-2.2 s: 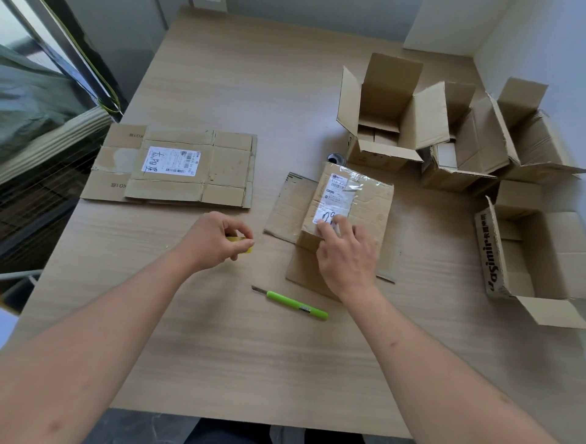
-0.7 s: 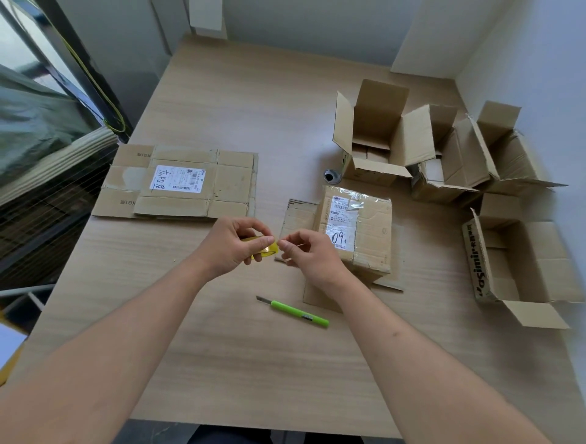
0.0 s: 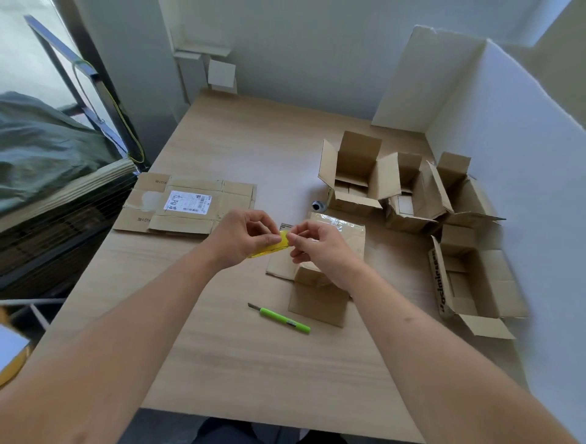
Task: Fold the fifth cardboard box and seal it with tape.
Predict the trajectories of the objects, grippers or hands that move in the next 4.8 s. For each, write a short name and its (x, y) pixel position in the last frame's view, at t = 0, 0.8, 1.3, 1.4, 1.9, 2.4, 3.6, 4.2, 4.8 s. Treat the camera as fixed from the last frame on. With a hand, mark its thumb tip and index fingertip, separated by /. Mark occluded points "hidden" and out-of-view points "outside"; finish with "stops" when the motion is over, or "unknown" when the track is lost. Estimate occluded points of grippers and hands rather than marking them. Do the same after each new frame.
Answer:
yellow tape roll: (271, 244) (290, 224) (287, 230) (285, 231) (275, 237) (267, 242) (219, 282) stops
left hand: (279, 241)/(275, 237) (299, 241)/(296, 237) (298, 234)/(293, 229) (293, 234)/(290, 230) (289, 238)/(284, 215) (273, 243)/(274, 234) (300, 281)/(306, 270) (306, 283)/(308, 275) (304, 291)/(313, 278)
right hand: (289, 237)/(289, 239) (300, 242)/(304, 245) (305, 236)/(300, 231) (297, 241)/(295, 231) (293, 234)/(291, 234) (276, 242)/(287, 241) (330, 291)/(317, 271) (340, 293)/(330, 271) (332, 303)/(350, 277)

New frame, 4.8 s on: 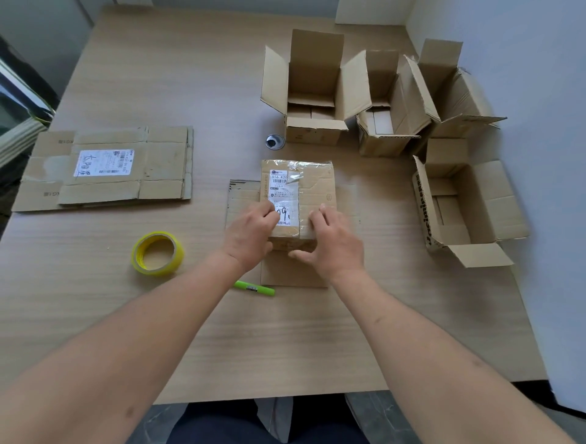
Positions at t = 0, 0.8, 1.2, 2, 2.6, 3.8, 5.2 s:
cardboard box with taped label marked 09: (299, 207) (297, 209) (301, 208) (298, 206) (310, 210) (304, 200) (308, 209)
left hand: (260, 249)/(266, 231) (286, 259)/(280, 218) (272, 249)/(281, 211) (314, 243)/(291, 198) (325, 237)/(321, 193) (295, 245)/(313, 194) (250, 258)/(239, 210)
right hand: (293, 258)/(313, 223) (341, 243)/(321, 216) (334, 263)/(321, 218) (320, 251)/(319, 212) (349, 227)/(348, 214) (334, 214)/(340, 192) (266, 244)/(300, 207)

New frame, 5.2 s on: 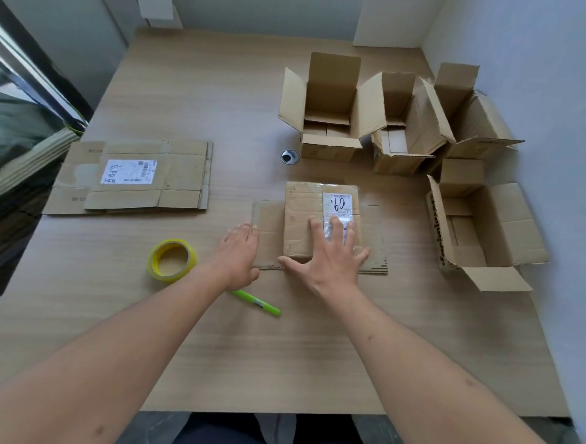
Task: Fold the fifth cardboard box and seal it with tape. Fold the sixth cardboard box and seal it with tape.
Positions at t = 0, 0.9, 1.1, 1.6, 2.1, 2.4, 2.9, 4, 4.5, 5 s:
cardboard box with taped label marked 09: (320, 224) (297, 197) (292, 200) (303, 225) (291, 220) (271, 209) (226, 151) (236, 88) stops
left hand: (261, 271)/(253, 222) (258, 186)/(273, 204) (252, 191)/(252, 211) (292, 269)/(282, 218) (290, 267)/(255, 248) (261, 252)/(237, 225) (185, 174)/(179, 159) (183, 110)/(180, 95) (189, 111)/(189, 93) (149, 121)/(157, 100)
right hand: (278, 258)/(313, 222) (347, 222)/(327, 212) (335, 242)/(333, 229) (376, 222)/(350, 237) (295, 251)/(314, 220) (267, 258)/(272, 251) (237, 202)/(241, 210) (238, 126)/(239, 125) (241, 120)/(245, 115) (178, 111)/(195, 107)

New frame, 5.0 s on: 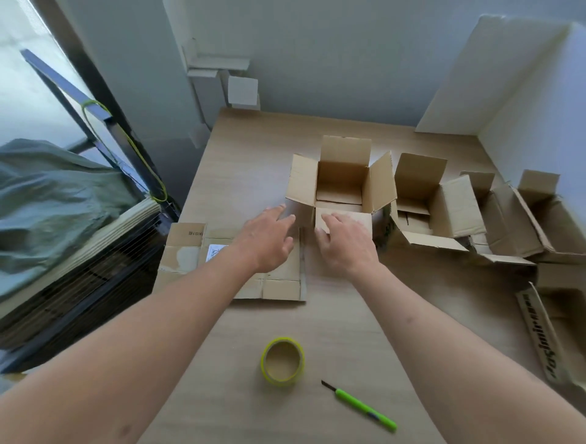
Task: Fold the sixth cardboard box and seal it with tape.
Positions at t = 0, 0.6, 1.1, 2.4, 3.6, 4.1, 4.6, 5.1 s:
small cardboard box with handwritten Chinese label: (256, 269) (256, 269) (256, 269) (246, 275) (303, 322) (396, 341) (482, 355) (454, 335)
left hand: (290, 235)/(291, 211) (273, 332)/(265, 297) (201, 328)/(200, 305) (205, 293)/(201, 268) (240, 313)/(244, 271) (354, 327)/(283, 268) (502, 380)/(440, 283) (442, 375)/(449, 321)
right hand: (318, 228)/(324, 218) (332, 328)/(338, 322) (262, 327)/(271, 311) (274, 279)/(303, 288) (336, 359)/(340, 291) (462, 398)/(457, 351) (522, 397)/(552, 330) (486, 366)/(479, 332)

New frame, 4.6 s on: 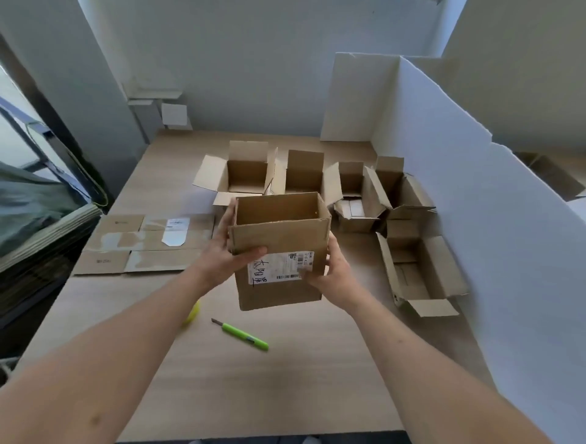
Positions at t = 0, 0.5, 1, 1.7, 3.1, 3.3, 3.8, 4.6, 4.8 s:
small cardboard box with handwritten Chinese label: (279, 252) (286, 256) (277, 272) (277, 278) (278, 281) (280, 284) (293, 304) (274, 300) (269, 297)
left hand: (267, 251)/(235, 199) (271, 280)/(272, 240) (261, 293)/(265, 244) (257, 272)/(252, 252) (279, 289)/(278, 261) (275, 292)/(280, 264) (291, 315)/(292, 288) (269, 310)/(274, 287) (246, 291)/(247, 283)
right hand: (300, 273)/(317, 227) (294, 266)/(298, 249) (296, 270)/(297, 268) (299, 270)/(296, 258) (312, 267)/(304, 283) (311, 275)/(298, 284) (321, 293)/(314, 302) (281, 296)/(277, 285) (275, 291)/(272, 281)

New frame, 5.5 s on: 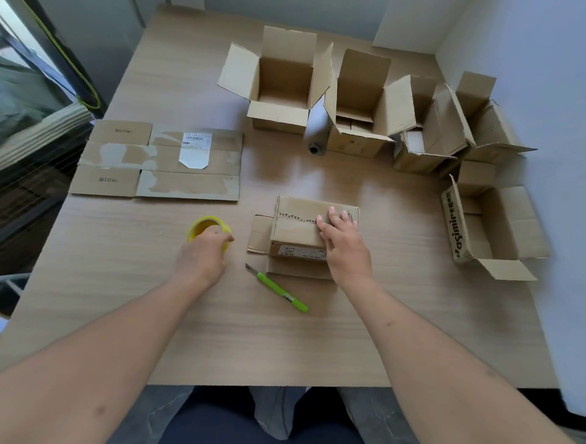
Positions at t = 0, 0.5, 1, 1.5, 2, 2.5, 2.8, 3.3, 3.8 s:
yellow tape roll: (209, 234) (288, 204) (310, 215) (311, 218) (312, 221) (313, 223) (295, 209) stops
small cardboard box with handwritten Chinese label: (304, 234) (309, 242) (314, 243) (316, 241) (321, 242) stops
left hand: (217, 257)/(231, 240) (302, 231)/(317, 218) (325, 233)/(318, 222) (324, 221)/(306, 213) (332, 214)/(325, 212) (363, 218)/(343, 194) (360, 224)/(348, 193) (355, 223)/(344, 199) (358, 213)/(346, 202)
right hand: (325, 233)/(319, 220) (321, 242)/(321, 229) (330, 233)/(328, 215) (332, 232)/(324, 217) (360, 226)/(368, 233) (380, 235)/(382, 240) (369, 245)/(371, 247) (353, 241)/(363, 240) (356, 228)/(360, 224)

